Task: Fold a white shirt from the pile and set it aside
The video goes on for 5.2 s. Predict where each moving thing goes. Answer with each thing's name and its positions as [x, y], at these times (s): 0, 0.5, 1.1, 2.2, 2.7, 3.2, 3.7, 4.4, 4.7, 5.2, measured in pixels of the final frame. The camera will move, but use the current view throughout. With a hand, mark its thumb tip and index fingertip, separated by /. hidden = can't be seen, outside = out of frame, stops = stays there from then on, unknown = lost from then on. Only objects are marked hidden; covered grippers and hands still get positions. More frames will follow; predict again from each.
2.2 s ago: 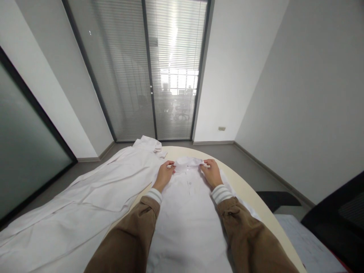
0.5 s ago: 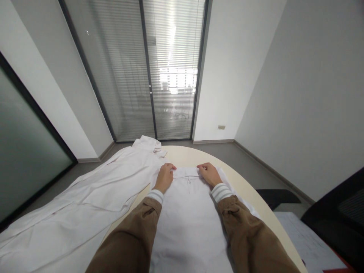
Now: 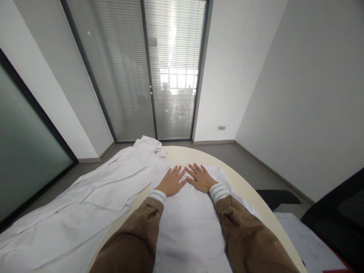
white button-up shirt: [188, 225] [184, 239] [177, 247] [188, 254] [186, 270] outside outside [199, 265] [194, 247] [199, 259]
left hand: [186, 181]/[186, 171] [166, 177]/[165, 172] [153, 192]/[150, 192] [179, 209]/[174, 198] [161, 248]/[156, 232] [162, 237]/[165, 228] [186, 241]/[179, 219] [186, 239]/[186, 214] [182, 232]/[180, 208] outside/[180, 258]
right hand: [186, 179]/[185, 168] [184, 180]/[184, 169] [178, 188]/[182, 175] [182, 191]/[176, 179] [179, 187]/[175, 176] [171, 267]/[163, 228] outside/[172, 268] [191, 205]/[190, 191] [190, 190]/[189, 180] [187, 192]/[190, 195]

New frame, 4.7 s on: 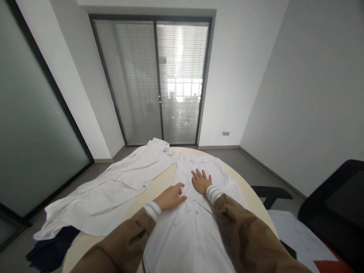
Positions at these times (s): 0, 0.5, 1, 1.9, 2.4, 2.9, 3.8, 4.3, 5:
white button-up shirt: [195, 214] [197, 217] [199, 217] [195, 206] [194, 203] [197, 205] [214, 221] [213, 217] [204, 214]
left hand: [186, 199]/[185, 186] [182, 242]/[184, 212] [194, 272]/[203, 240] [199, 271]/[208, 267] [194, 261]/[203, 265] [194, 269]/[206, 268] [199, 260]/[201, 259] outside/[211, 239] outside/[210, 239]
right hand: [193, 177]/[192, 171] [190, 177]/[192, 181] [191, 180]/[192, 185] [187, 168]/[189, 171] [186, 164]/[187, 165] [184, 171]/[184, 165] [231, 181]/[233, 183] [224, 174]/[224, 172] [199, 182]/[194, 174]

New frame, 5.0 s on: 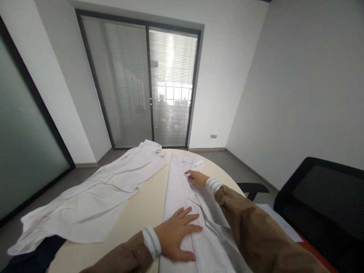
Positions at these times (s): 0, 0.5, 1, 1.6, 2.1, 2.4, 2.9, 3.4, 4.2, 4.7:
white button-up shirt: [196, 210] [199, 214] [200, 214] [200, 215] [195, 214] [194, 214] [191, 215] [190, 208] [187, 201] [187, 200]
left hand: [194, 270]/[203, 230] [195, 269]/[203, 231] [196, 267]/[203, 229] [194, 263]/[205, 234] [193, 252]/[200, 230] [198, 257]/[206, 241] [200, 259]/[202, 255] [195, 266]/[207, 228] [191, 239]/[205, 227] [193, 238]/[205, 226]
right hand: [191, 180]/[186, 173] [201, 209]/[211, 208] [201, 209]/[210, 211] [203, 211]/[211, 211] [197, 202]/[202, 206] [195, 208]/[201, 210] [198, 233]/[197, 235] [207, 176]/[207, 169] [196, 160]/[195, 159] [193, 162]/[192, 161]

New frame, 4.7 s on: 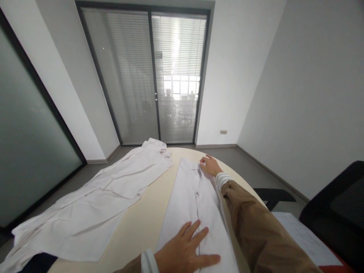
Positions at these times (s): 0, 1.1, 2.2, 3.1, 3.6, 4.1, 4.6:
white button-up shirt: [195, 210] [194, 208] [199, 211] [200, 210] [201, 211] [199, 216] [201, 225]
left hand: [202, 271]/[219, 257] [203, 268]/[219, 259] [196, 192]/[199, 190] [197, 191]/[201, 189] [197, 194]/[201, 193] [196, 196]/[200, 191] [199, 221]/[198, 206]
right hand: [202, 165]/[200, 164] [198, 159]/[200, 155] [208, 165]/[207, 161] [205, 163]/[204, 159] [196, 169]/[199, 162] [197, 184]/[194, 177] [197, 187]/[195, 178]

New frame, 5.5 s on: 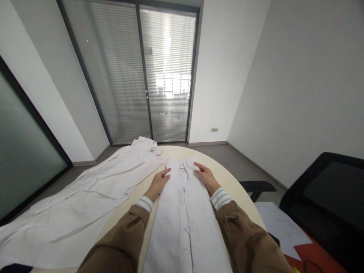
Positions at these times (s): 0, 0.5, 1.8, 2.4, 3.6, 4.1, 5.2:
white button-up shirt: [185, 212] [185, 213] [183, 253] [183, 227] [181, 238] [179, 215] [179, 233]
left hand: [171, 176]/[171, 169] [167, 173]/[168, 169] [174, 221]/[175, 202] [172, 191]/[170, 181] outside/[168, 262] [161, 254]/[171, 230] [163, 242]/[168, 244]
right hand: [195, 171]/[194, 163] [198, 166]/[198, 161] [201, 221]/[193, 216] [193, 188]/[187, 185] outside/[210, 260] [199, 251]/[196, 230] [202, 202]/[198, 207]

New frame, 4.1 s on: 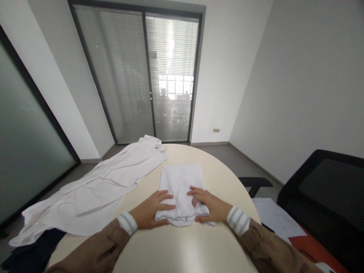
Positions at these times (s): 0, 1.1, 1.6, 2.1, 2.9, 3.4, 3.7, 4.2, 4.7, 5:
white button-up shirt: [183, 195] [183, 206] [182, 205] [182, 211] [184, 209] [183, 206] stops
left hand: [167, 225]/[176, 209] [170, 212]/[173, 217] [160, 176]/[161, 168] [161, 174]/[163, 173] [175, 193]/[179, 181] [169, 185]/[167, 174] [172, 188]/[174, 174] [190, 228]/[195, 195] [195, 243]/[205, 215] [185, 211]/[191, 195]
right hand: [198, 224]/[196, 209] [201, 187]/[198, 192] [196, 178]/[192, 170] [196, 175]/[192, 173] [192, 177]/[189, 173] [185, 184]/[186, 175] [190, 179]/[191, 168] [188, 184]/[181, 178] [189, 182]/[185, 176] [190, 181]/[194, 171]

